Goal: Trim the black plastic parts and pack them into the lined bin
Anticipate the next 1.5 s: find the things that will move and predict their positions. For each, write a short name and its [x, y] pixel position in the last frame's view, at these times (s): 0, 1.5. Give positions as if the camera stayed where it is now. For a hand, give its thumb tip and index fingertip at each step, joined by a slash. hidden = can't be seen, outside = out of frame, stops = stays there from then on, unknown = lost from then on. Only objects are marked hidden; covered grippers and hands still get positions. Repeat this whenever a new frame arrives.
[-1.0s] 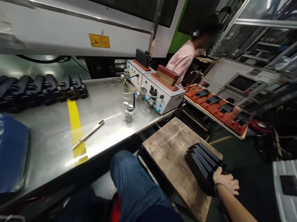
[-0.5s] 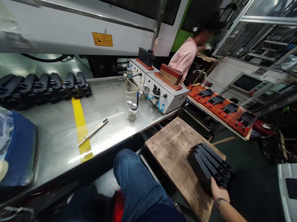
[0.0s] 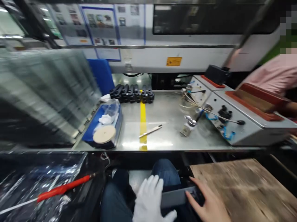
black plastic part: [177, 197] outside
slim metal trimming knife: [151, 131] [136, 217]
left hand: [172, 215]/[162, 182] [96, 215]/[118, 194]
right hand: [189, 193]/[188, 181] [148, 209]/[138, 206]

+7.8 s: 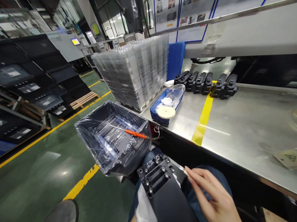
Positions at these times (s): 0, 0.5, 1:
black plastic part: [164, 190] [164, 187] [163, 184]

